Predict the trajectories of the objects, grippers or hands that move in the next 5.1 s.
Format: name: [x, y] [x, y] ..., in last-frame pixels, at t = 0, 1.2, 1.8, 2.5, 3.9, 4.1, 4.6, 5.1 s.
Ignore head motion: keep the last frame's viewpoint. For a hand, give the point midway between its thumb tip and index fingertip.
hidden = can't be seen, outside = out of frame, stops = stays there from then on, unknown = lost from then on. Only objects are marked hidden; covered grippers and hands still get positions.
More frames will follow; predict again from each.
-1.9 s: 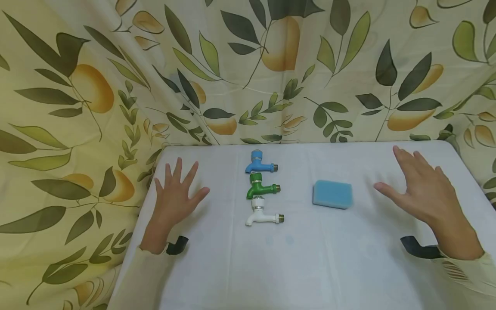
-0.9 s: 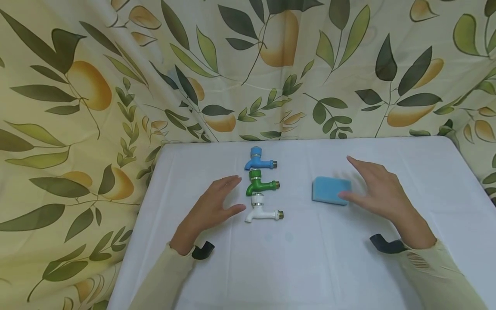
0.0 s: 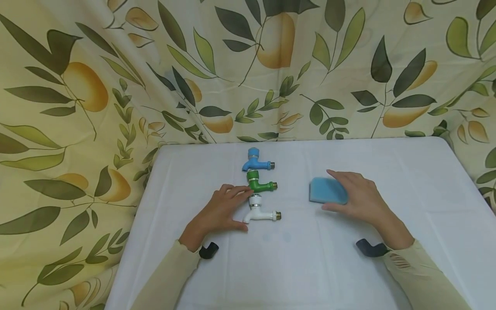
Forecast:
white plastic faucet: [260, 213] [260, 213] [261, 213] [262, 213] [266, 209] [267, 206] [271, 203] [276, 199]
blue sponge: [329, 190] [329, 190] [329, 190] [328, 191] [326, 192] [325, 191] [320, 191] [314, 192]
left hand: [260, 210] [262, 210] [264, 209] [265, 210] [268, 206] [269, 205] [273, 201] [278, 197]
right hand: [332, 188] [331, 191] [332, 192] [335, 191] [335, 192] [333, 191] [328, 191] [322, 193]

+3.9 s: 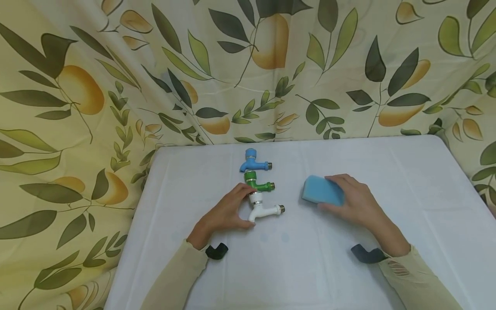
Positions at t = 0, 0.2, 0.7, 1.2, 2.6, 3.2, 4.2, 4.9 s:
white plastic faucet: [263, 209] [264, 206] [268, 203] [272, 199] [280, 195] [277, 194] [277, 200] [281, 196]
blue sponge: [322, 191] [322, 191] [316, 191] [310, 192] [306, 184] [300, 188] [296, 188] [300, 184]
left hand: [265, 207] [266, 205] [270, 202] [275, 197] [283, 193] [285, 191] [289, 190] [289, 191]
right hand: [332, 192] [330, 191] [324, 191] [319, 192] [314, 185] [306, 190] [303, 190] [307, 187]

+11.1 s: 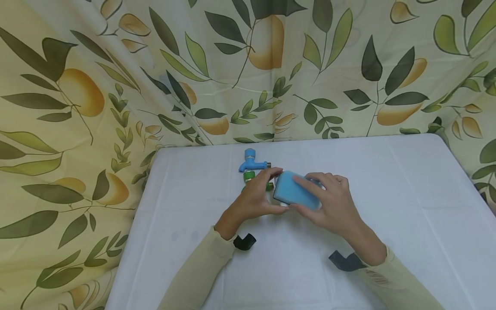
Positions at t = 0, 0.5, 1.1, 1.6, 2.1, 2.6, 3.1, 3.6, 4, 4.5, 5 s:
white plastic faucet: [282, 203] [282, 196] [277, 188] stops
blue sponge: [296, 190] [301, 186] [299, 188] [300, 188] [300, 188] [300, 185] [302, 186] [301, 190] [304, 187] stops

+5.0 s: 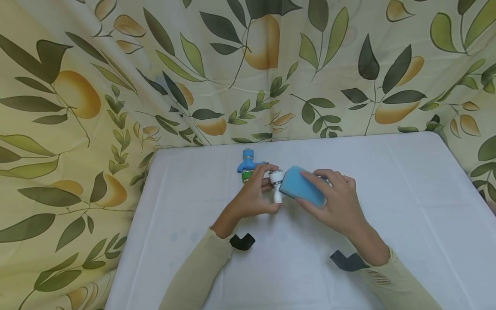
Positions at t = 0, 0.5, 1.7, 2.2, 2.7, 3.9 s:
blue sponge: [303, 185] [304, 184] [301, 185] [311, 181] [302, 184] [313, 176]
left hand: [288, 186] [283, 175] [286, 180] [282, 178] [286, 181] [285, 182]
right hand: [310, 187] [311, 185] [306, 187] [317, 182] [307, 185] [319, 176]

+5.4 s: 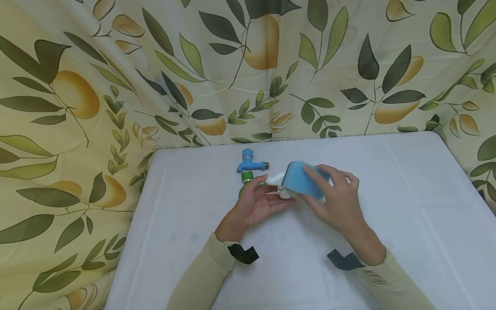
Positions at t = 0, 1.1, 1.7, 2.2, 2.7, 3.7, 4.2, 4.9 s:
white plastic faucet: [280, 182] [280, 179] [288, 169] [282, 180] [291, 167] [291, 169] [281, 180] [282, 188]
blue sponge: [305, 180] [302, 183] [295, 186] [305, 177] [293, 187] [292, 190] [311, 175] [318, 173]
left hand: [285, 179] [287, 180] [288, 179] [288, 179] [288, 178] [288, 176] [285, 181] [284, 193]
right hand: [311, 181] [308, 186] [302, 187] [311, 178] [301, 187] [298, 190] [318, 173] [327, 172]

